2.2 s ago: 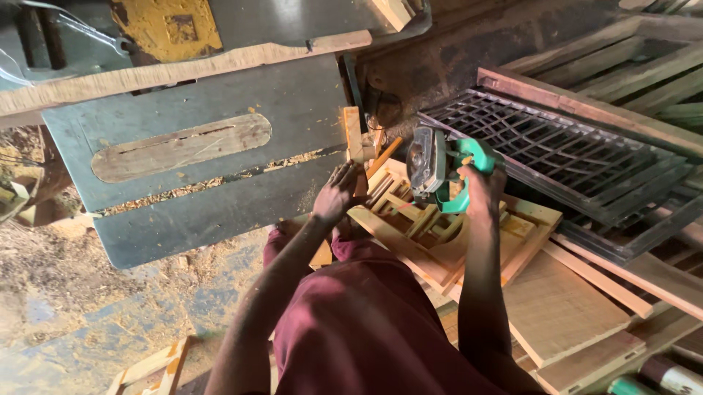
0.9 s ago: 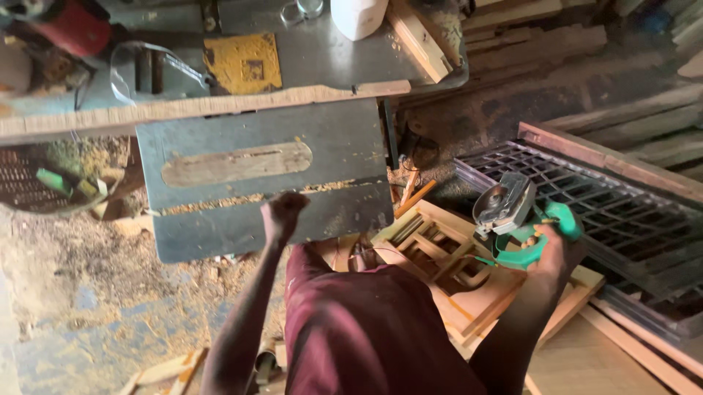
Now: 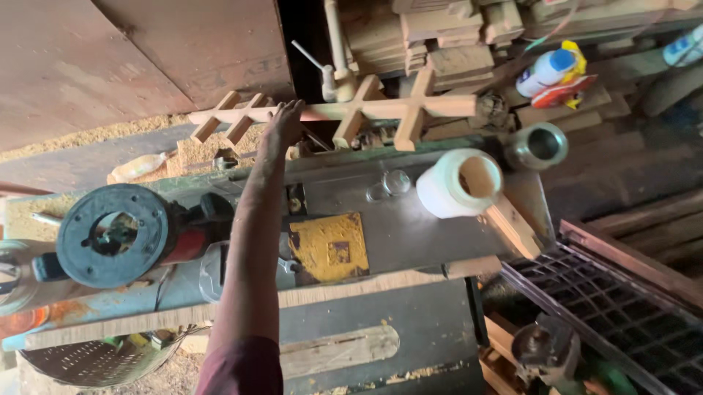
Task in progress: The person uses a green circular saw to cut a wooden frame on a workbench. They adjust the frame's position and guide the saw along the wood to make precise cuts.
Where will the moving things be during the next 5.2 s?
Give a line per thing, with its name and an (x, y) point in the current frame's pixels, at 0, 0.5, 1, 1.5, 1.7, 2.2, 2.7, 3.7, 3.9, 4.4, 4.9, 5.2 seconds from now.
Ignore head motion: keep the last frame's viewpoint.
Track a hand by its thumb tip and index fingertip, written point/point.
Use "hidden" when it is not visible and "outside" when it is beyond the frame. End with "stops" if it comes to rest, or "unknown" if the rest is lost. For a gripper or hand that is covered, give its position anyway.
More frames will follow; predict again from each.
green circular saw: (549, 353) (558, 373) (567, 393) outside outside outside outside outside outside outside outside outside
wooden frame with crossbars: (330, 112) (344, 111) (280, 73) outside outside (331, 371) (345, 364) (340, 370) stops
left hand: (303, 123)/(301, 97) (316, 109)/(315, 96) (328, 73)/(338, 51) outside outside (352, 391)/(334, 380) (366, 372)/(368, 352) (384, 370)/(380, 353) (383, 373)/(378, 352) (387, 375)/(382, 351) (391, 377)/(383, 349) (392, 376)/(386, 346)
right hand: (572, 340)/(581, 339) (547, 282)/(553, 282) (541, 257)/(547, 256) (605, 391)/(611, 391) outside outside outside outside outside outside outside outside

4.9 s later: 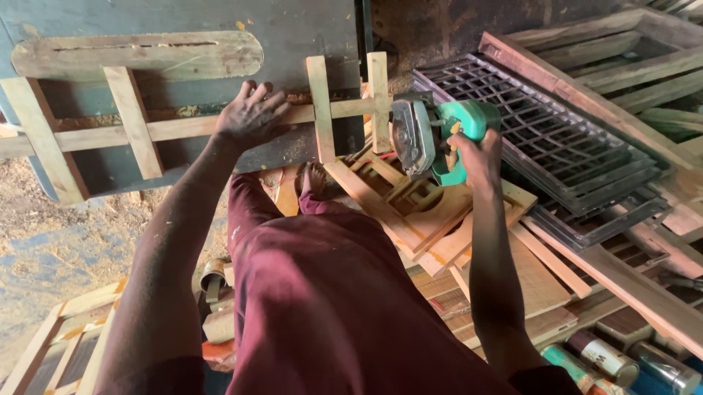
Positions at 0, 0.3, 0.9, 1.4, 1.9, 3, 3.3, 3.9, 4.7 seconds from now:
green circular saw: (438, 137) (436, 136) (432, 125) (433, 122) (445, 126) (426, 143) (429, 135) (429, 130) (428, 125)
wooden frame with crossbars: (228, 123) (229, 125) (225, 126) (229, 129) (229, 130) (239, 124) (242, 124) (249, 128) (252, 130)
left hand: (292, 131)/(284, 103) (293, 130)/(288, 101) (294, 133)/(299, 99) (295, 133)/(299, 103) (298, 135)/(301, 100) (310, 131)/(313, 99) (312, 132)/(315, 101) (316, 133)/(317, 104) (318, 134)/(318, 107)
right hand: (453, 137)/(455, 135) (450, 137)/(452, 135) (443, 127)/(445, 127) (439, 132)/(440, 131) (459, 133)/(466, 131) (444, 146)/(446, 141) (447, 141)/(449, 138) (444, 140)/(446, 137) (442, 133)/(444, 132)

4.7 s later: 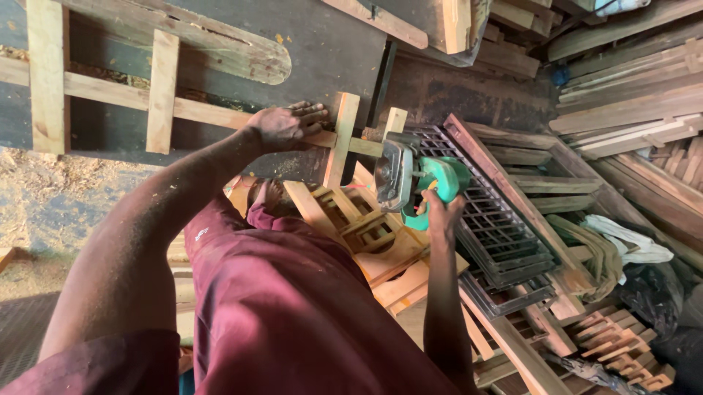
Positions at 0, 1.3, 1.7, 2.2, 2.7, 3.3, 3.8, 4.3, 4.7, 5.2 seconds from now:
green circular saw: (416, 180) (424, 210) (417, 206) (409, 190) (410, 180) (429, 213) (408, 204) (412, 190) (414, 181) (435, 180)
wooden frame with crossbars: (244, 122) (244, 119) (237, 114) (225, 109) (225, 108) (242, 121) (248, 111) (245, 115) (245, 114) (236, 117)
left hand: (310, 150)/(317, 125) (339, 160)/(352, 130) (276, 129)/(282, 99) (279, 139)/(292, 107) (280, 141)/(288, 109) (293, 146)/(305, 117) (284, 139)/(288, 101) (282, 139)/(288, 100) (280, 139)/(288, 99) (278, 136)/(282, 96)
right hand: (426, 191)/(428, 191) (436, 224)/(440, 221) (425, 216)/(428, 214) (418, 198)/(423, 195) (417, 187)/(420, 186) (443, 221)/(448, 218) (421, 212)/(425, 209) (417, 200)/(419, 200) (415, 192)/(418, 191) (452, 187)/(453, 189)

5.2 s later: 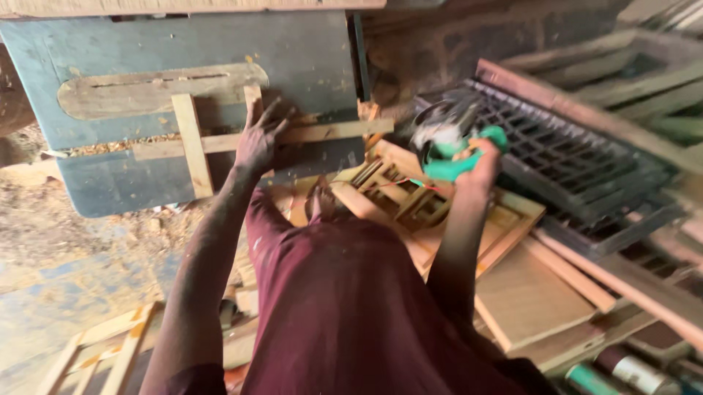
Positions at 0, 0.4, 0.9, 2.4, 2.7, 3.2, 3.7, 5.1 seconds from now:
green circular saw: (455, 139) (444, 193) (436, 201) (427, 167) (423, 163) (415, 156) (415, 154) (407, 167)
wooden frame with crossbars: (258, 139) (269, 141) (321, 133) (360, 132) (360, 134) (357, 136) (342, 140) (343, 138)
left hand: (296, 145)/(289, 110) (240, 160)/(216, 127) (301, 147)/(302, 129) (298, 151)/(298, 133) (301, 152)/(301, 133) (300, 151)/(302, 135) (298, 152)/(302, 136) (309, 154)/(314, 136)
right hand: (474, 140)/(476, 142) (469, 195)/(470, 201) (454, 199)/(455, 205) (434, 162)/(439, 157) (428, 158)/(433, 156) (420, 149)/(424, 150) (417, 148)/(421, 150) (417, 162)/(422, 161)

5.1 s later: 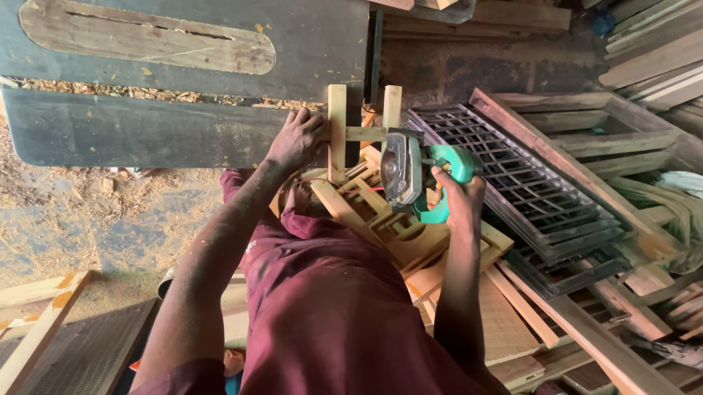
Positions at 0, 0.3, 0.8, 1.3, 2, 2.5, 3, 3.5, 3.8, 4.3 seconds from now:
green circular saw: (425, 173) (422, 168) (425, 160) (424, 149) (446, 179) (432, 175) (430, 170) (432, 150) (453, 170) (451, 180)
wooden frame with crossbars: (357, 134) (359, 136) (355, 136) (342, 140) (364, 139) (372, 141) (373, 141) (374, 149) (362, 150) (356, 135)
left hand: (319, 145)/(328, 127) (318, 146)/(328, 129) (320, 147)/(330, 135) (322, 149)/(331, 138) (332, 150)/(339, 128) (346, 148)/(342, 128) (346, 151)/(344, 132) (350, 159)/(347, 137) (339, 142)/(354, 126) (335, 153)/(335, 130)
right hand: (436, 170)/(441, 170) (432, 163)/(436, 164) (428, 160)/(433, 163) (430, 147)/(432, 152) (454, 178)/(461, 178) (442, 171)/(446, 170) (435, 166)/(439, 163) (440, 152)/(445, 154) (464, 173)/(471, 170) (462, 183)/(470, 180)

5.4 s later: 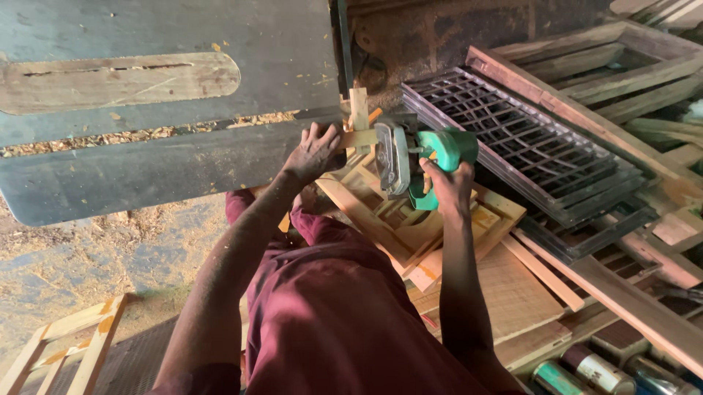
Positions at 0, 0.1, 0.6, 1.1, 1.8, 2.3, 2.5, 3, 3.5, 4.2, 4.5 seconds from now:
green circular saw: (420, 160) (421, 155) (424, 139) (458, 166) (432, 169) (416, 164) (414, 160) (413, 146) (451, 163) (426, 170) (416, 168)
left hand: (335, 159)/(336, 131) (333, 158)/(337, 131) (332, 152)/(339, 132) (345, 168)/(349, 141) (346, 156)/(351, 142) (345, 158)/(352, 145) (346, 157)/(353, 146) (341, 162)/(356, 146) (352, 164)/(353, 138) (344, 164)/(339, 141) (342, 163)/(339, 147)
right hand: (424, 160)/(427, 159) (424, 155)/(427, 155) (432, 138)/(436, 140) (470, 166)/(478, 162) (439, 168)/(444, 166) (419, 162)/(422, 163) (416, 158)/(420, 158) (419, 147)/(427, 147) (457, 163)/(466, 161) (433, 170)/(437, 168) (422, 168)/(423, 169)

